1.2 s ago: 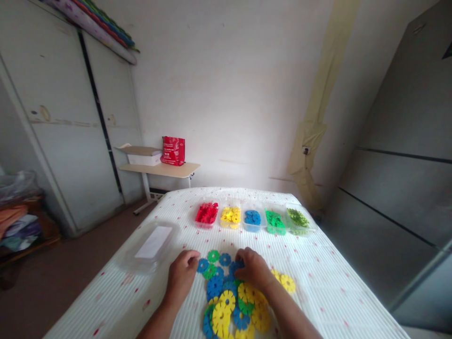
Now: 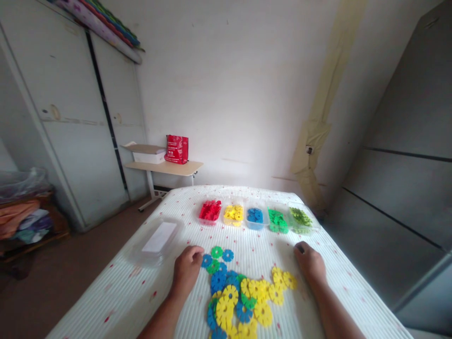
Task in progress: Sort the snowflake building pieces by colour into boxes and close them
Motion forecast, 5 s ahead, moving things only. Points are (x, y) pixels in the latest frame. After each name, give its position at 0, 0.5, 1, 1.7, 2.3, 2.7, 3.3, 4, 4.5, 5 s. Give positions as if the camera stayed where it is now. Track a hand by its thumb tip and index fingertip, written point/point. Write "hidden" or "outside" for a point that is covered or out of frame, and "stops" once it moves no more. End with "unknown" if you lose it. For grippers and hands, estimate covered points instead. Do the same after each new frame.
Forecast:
blue snowflake piece: (206, 261) (206, 260) (206, 259) (219, 258) (230, 258) (234, 261) hidden hidden hidden hidden
left hand: (199, 254)/(203, 253) (203, 258)/(206, 252) (202, 262)/(206, 260) (225, 254)/(231, 255) (224, 259)/(228, 258) (229, 262)/(230, 262) (200, 252)/(204, 251) (202, 257)/(208, 252) (199, 254)/(205, 251) unknown
right hand: (297, 249)/(296, 251) (295, 250)/(294, 253) (295, 250)/(294, 253) (295, 249)/(293, 253) (296, 250)/(293, 253) (244, 263)/(240, 258) (259, 217)/(259, 214) (284, 243)/(281, 244) (252, 248)/(246, 246) (218, 256)/(216, 251)

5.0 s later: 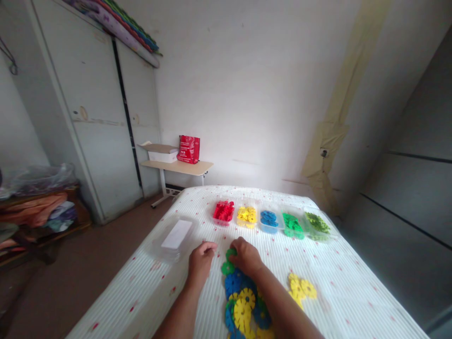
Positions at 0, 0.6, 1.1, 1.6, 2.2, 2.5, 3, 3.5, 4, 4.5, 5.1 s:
green snowflake piece: (231, 254) (229, 263) (263, 247) hidden hidden hidden hidden hidden hidden hidden hidden
green snowflake piece: (227, 268) (226, 268) (262, 249) hidden hidden hidden hidden hidden hidden hidden hidden
yellow snowflake piece: (296, 281) (296, 281) (296, 281) (296, 281) (296, 281) (300, 284) (300, 282) (252, 205) hidden hidden hidden
green snowflake piece: hidden hidden hidden hidden hidden hidden hidden (271, 302) (271, 302) (271, 302) (272, 292)
right hand: (234, 257)/(231, 252) (231, 270)/(227, 263) (265, 246)/(265, 244) (316, 238)/(313, 238) (323, 260)/(318, 260) (323, 261)/(318, 260) (322, 260)/(318, 261) (322, 261)/(318, 261) (319, 261)/(315, 260) (276, 301)/(263, 292) (274, 299)/(268, 289)

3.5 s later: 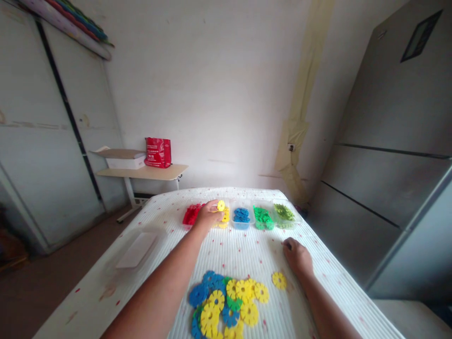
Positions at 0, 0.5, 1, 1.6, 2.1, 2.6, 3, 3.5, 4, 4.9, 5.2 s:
green snowflake piece: (235, 302) (235, 302) (235, 302) (237, 289) (255, 274) (258, 279) (240, 289) (244, 287) (247, 269) hidden hidden
green snowflake piece: hidden hidden hidden hidden hidden (238, 295) (239, 292) (245, 299) (247, 272) hidden hidden
left hand: (222, 216)/(224, 211) (195, 261)/(198, 258) (185, 274)/(189, 271) (184, 274)/(189, 271) (184, 275)/(189, 272) (185, 274)/(190, 271) (184, 274)/(189, 271) (185, 273)/(190, 271) (185, 273)/(190, 272) (185, 273)/(190, 271) (189, 279)/(194, 278)
right hand: (287, 247)/(284, 248) (285, 248)/(281, 248) (241, 298)/(230, 292) (241, 295)/(235, 287) (257, 280)/(251, 279) (264, 285)/(256, 283) (248, 298)/(237, 293) (249, 294)/(246, 287) (254, 267)/(252, 266) (276, 230)/(273, 229) (281, 248)/(279, 249)

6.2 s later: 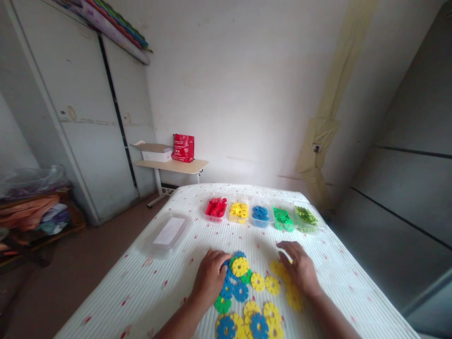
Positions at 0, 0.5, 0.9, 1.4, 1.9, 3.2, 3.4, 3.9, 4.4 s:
blue snowflake piece: (239, 256) (239, 256) (239, 256) (239, 256) (239, 256) (240, 252) (242, 252) (221, 261) (242, 239)
blue snowflake piece: hidden hidden hidden hidden hidden (219, 265) (219, 265) (218, 265) (243, 239)
left hand: (223, 268)/(234, 258) (223, 268)/(234, 262) (230, 276)/(243, 267) (235, 282)/(245, 269) (234, 279)/(243, 271) (213, 254)/(218, 248) (206, 254)/(211, 250) (202, 247)/(205, 246) (203, 248)/(206, 246)
right hand: (282, 255)/(275, 250) (259, 271)/(256, 273) (259, 272)/(255, 273) (254, 266)/(244, 257) (262, 264)/(253, 257) (244, 253)/(242, 249) (245, 254)/(244, 250) (223, 266)/(219, 260) (238, 235)/(239, 230)

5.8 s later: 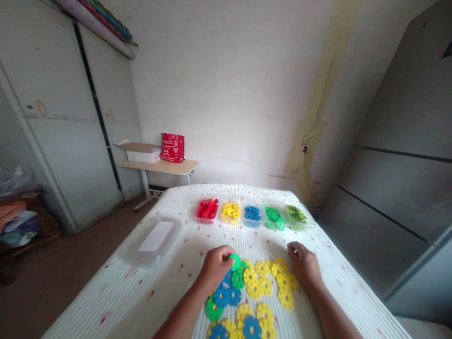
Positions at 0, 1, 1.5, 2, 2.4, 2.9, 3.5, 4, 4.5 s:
green snowflake piece: (235, 262) (243, 274) (240, 263) (260, 261) hidden hidden hidden hidden hidden
yellow snowflake piece: hidden hidden hidden (249, 269) (249, 269) (251, 268) (263, 266) (246, 242) hidden
left hand: (230, 261)/(235, 259) (236, 278)/(244, 272) (233, 264)/(236, 262) (233, 262)/(236, 263) (225, 269)/(231, 269) (248, 269)/(248, 266) (258, 268)/(264, 263) (249, 236)/(246, 232) (220, 229)/(218, 226)
right hand: (291, 249)/(287, 250) (289, 250)/(285, 252) (270, 252)/(267, 252) (265, 260)/(263, 260) (290, 222)/(288, 219) (301, 245)/(297, 247) stops

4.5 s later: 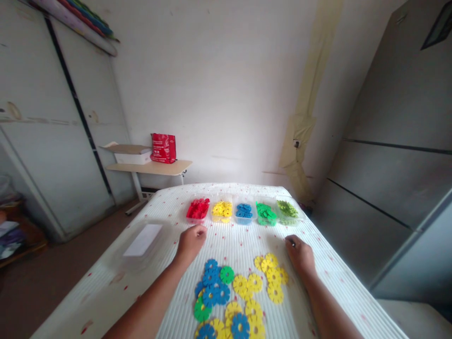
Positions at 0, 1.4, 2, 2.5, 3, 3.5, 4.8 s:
green snowflake piece: (227, 274) (233, 271) hidden hidden (246, 264) stops
blue snowflake piece: hidden (238, 280) (223, 273) (224, 270) hidden hidden hidden
green snowflake piece: (202, 309) (202, 309) (202, 309) (202, 309) (202, 309) (202, 311) (194, 275)
left hand: (208, 229)/(207, 226) (182, 267)/(186, 265) (180, 268)/(186, 265) (181, 267)/(186, 265) (181, 266)/(186, 265) (190, 308)/(195, 298) (199, 282)/(197, 256)
right hand: (288, 241)/(285, 243) (241, 289)/(237, 280) (224, 277)/(219, 268) (227, 279)/(224, 272) (249, 214)/(251, 209) (290, 241)/(288, 240) (281, 245)/(277, 243)

